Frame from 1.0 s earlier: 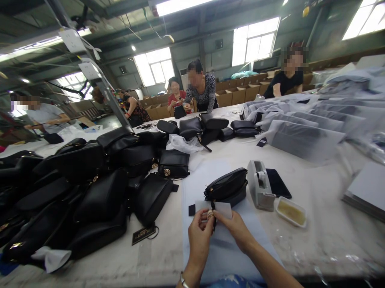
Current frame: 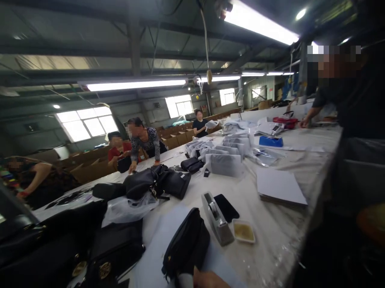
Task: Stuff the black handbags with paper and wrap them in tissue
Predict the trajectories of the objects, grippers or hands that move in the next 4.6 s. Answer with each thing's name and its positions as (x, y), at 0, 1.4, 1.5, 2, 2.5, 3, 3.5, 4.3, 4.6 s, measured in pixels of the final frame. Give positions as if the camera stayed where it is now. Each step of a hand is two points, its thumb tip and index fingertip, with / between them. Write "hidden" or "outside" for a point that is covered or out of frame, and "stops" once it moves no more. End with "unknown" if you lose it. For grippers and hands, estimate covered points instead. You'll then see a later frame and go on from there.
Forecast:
small white paper sheet: (186, 281) outside outside outside outside outside outside outside outside
piece of clear tape: hidden hidden hidden hidden hidden hidden (223, 232) outside outside
left hand: (188, 245)/(188, 241) outside outside outside outside outside outside outside outside
right hand: (191, 272)/outside outside outside outside (187, 270)/(196, 286) (219, 216)/(219, 218) (224, 234)/(226, 236) outside outside

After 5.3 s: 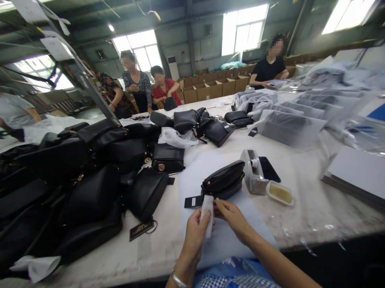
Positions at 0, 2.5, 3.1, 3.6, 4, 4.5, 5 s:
piece of clear tape: hidden (262, 187) (215, 226) (210, 223) hidden hidden hidden
left hand: (210, 210)/(211, 211) (208, 220)/(207, 223) (207, 220)/(208, 220) (205, 222)/(206, 221) (208, 222)/(210, 224) (208, 221)/(209, 222) (216, 216)/(210, 207)
right hand: (214, 200)/(210, 209) (261, 188)/(259, 189) (218, 226)/(215, 228) (212, 222)/(208, 225) (214, 219)/(208, 220) (205, 217)/(202, 212) (236, 173)/(231, 156)

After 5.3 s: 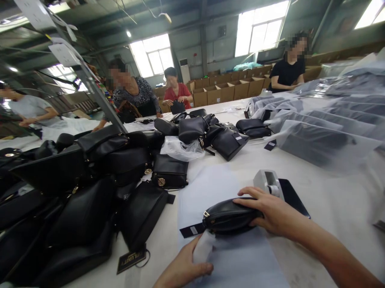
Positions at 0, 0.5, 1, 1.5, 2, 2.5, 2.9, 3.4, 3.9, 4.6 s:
black handbag: (232, 216) (222, 208) (216, 222) (217, 222) (218, 223) (218, 221) (218, 226) stops
small white paper sheet: (203, 248) (188, 250) (173, 252) stops
large white tissue sheet: (232, 244) (232, 244) (232, 244) (232, 244) (232, 244) (216, 213) (219, 229) (221, 234) (222, 244) (226, 264)
left hand: (214, 272)/(212, 241) (195, 243)/(178, 216) (168, 253)/(171, 256) (216, 242)/(219, 221) (208, 244)/(218, 220) (209, 242)/(219, 221) (198, 197)/(201, 178) (198, 195)/(199, 192) (204, 224)/(210, 220) (217, 238)/(218, 218)
right hand: (255, 217)/(235, 201) (256, 214)/(233, 210) (249, 258)/(232, 247) (310, 244)/(310, 239) (217, 175)/(216, 171) (216, 173)/(215, 174) (224, 186)/(218, 187) (229, 195)/(220, 185) (243, 212)/(230, 210) outside

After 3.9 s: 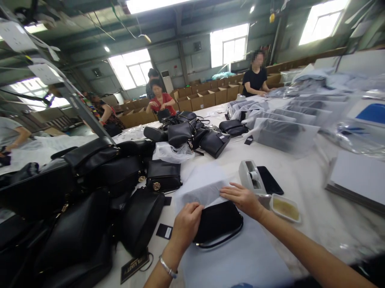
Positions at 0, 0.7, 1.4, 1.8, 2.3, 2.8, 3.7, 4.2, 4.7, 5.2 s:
large white tissue sheet: (217, 224) (227, 249) (225, 262) (216, 239) (215, 223) (215, 215) (215, 219) (211, 220) (211, 213) (208, 205)
piece of clear tape: hidden hidden hidden hidden hidden hidden hidden (264, 198) (270, 203) (231, 192)
left hand: (199, 212)/(204, 207) (212, 223)/(211, 205) (213, 219)/(211, 209) (206, 214)/(207, 206) (201, 200)/(201, 200) (200, 195)/(202, 186) (211, 208)/(215, 198) stops
right hand: (230, 195)/(220, 196) outside/(247, 272) (235, 238)/(235, 241) (219, 199)/(220, 200) (219, 196)/(216, 195) (217, 192)/(217, 192) (262, 188)/(263, 192) (270, 200)/(267, 198) (277, 210)/(274, 211) (234, 195)/(234, 194)

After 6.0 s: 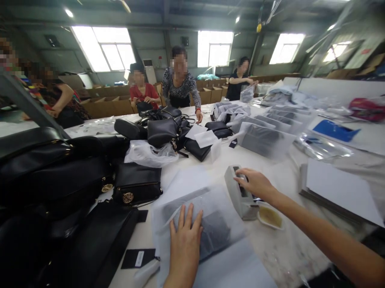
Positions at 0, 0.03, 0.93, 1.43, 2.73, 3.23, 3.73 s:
large white tissue sheet: (199, 228) (198, 229) (197, 222) (196, 219) (197, 235) (194, 233) (197, 230)
piece of clear tape: hidden hidden (259, 209) hidden (188, 217) (182, 212) (177, 208)
right hand: (235, 178)/(234, 176) (239, 181)/(238, 180) (268, 217)/(258, 215) unknown

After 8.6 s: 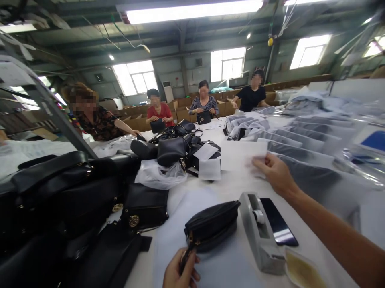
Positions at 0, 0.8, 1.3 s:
black handbag: (213, 226) (212, 243) (213, 240)
small white paper sheet: (245, 158) outside outside
left hand: (196, 251)/(197, 259) outside/(202, 276) outside/(197, 275)
right hand: (251, 160)/(250, 156) outside/(219, 280) outside/(230, 286)

